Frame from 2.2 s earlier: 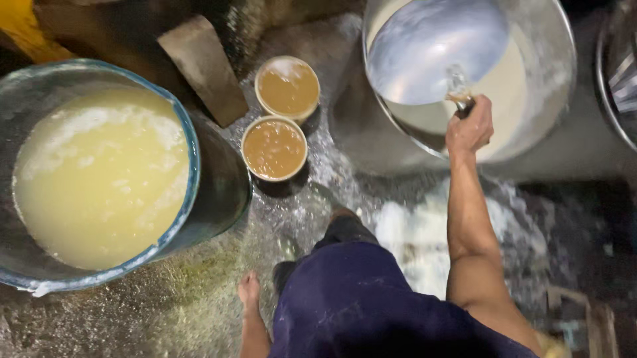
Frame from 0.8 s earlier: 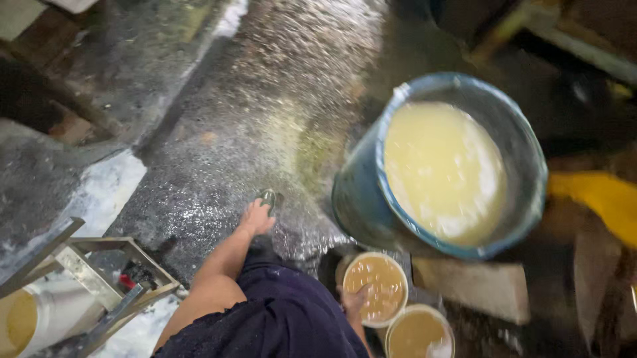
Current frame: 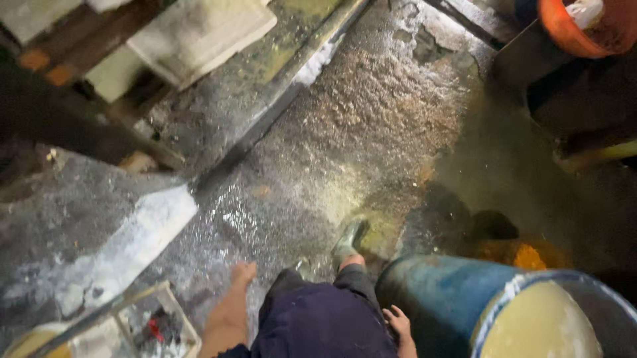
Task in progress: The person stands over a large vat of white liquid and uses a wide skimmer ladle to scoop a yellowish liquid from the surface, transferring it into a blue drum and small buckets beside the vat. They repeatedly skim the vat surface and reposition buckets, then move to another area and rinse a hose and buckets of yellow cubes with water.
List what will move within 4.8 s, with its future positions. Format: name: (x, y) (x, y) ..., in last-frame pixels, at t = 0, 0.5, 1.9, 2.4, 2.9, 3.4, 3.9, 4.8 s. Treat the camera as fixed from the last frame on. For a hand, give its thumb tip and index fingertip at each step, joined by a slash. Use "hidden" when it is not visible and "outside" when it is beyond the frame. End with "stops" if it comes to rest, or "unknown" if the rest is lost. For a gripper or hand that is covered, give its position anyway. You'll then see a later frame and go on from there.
left hand: (259, 258)/(253, 263) (322, 164)/(314, 171) outside outside outside outside outside outside
right hand: (380, 303)/(387, 298) (429, 218)/(430, 223) (499, 40)/(497, 48) outside outside outside outside unknown

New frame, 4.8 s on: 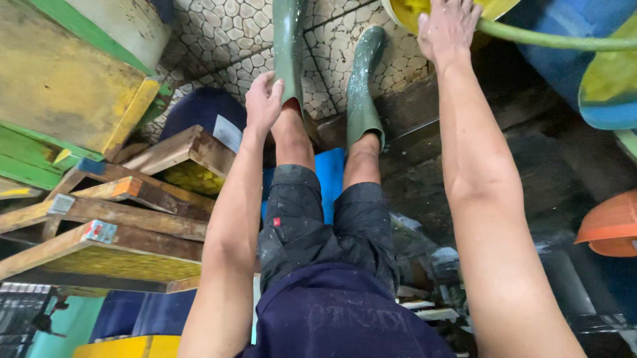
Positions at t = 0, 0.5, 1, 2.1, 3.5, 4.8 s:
yellow-green water hose: (631, 119) (577, 150) (545, 160) (504, 119) (500, 113) (521, 131)
left hand: (287, 70)/(277, 59) (304, 64)/(292, 54) (330, 60)/(325, 55) (292, 71)/(284, 66) (298, 84)/(294, 78) (299, 72)/(297, 66)

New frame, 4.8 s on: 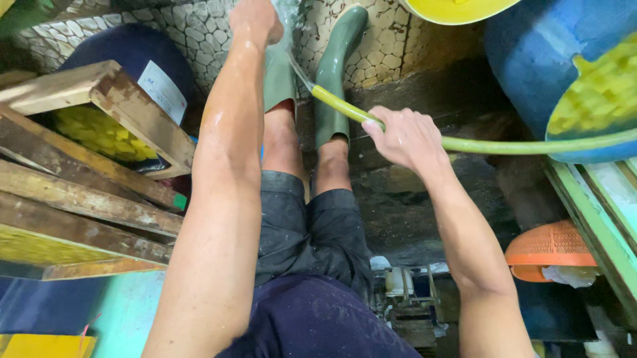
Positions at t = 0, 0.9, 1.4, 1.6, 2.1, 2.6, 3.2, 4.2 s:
yellow-green water hose: (488, 147) (478, 114) (478, 123) (493, 131) (531, 115) (515, 173) (485, 137) (577, 92)
left hand: (270, 24)/(268, 16) (269, 20)/(267, 19) (299, 35)/(298, 33) outside (363, 34)/(371, 28) (508, 207)/(518, 167) (437, 73)/(430, 68) outside
right hand: (365, 122)/(371, 116) (359, 104)/(365, 99) (366, 89)/(374, 88) (376, 114)/(382, 99) (398, 59)/(393, 58) outside outside (612, 59)/(579, 50)

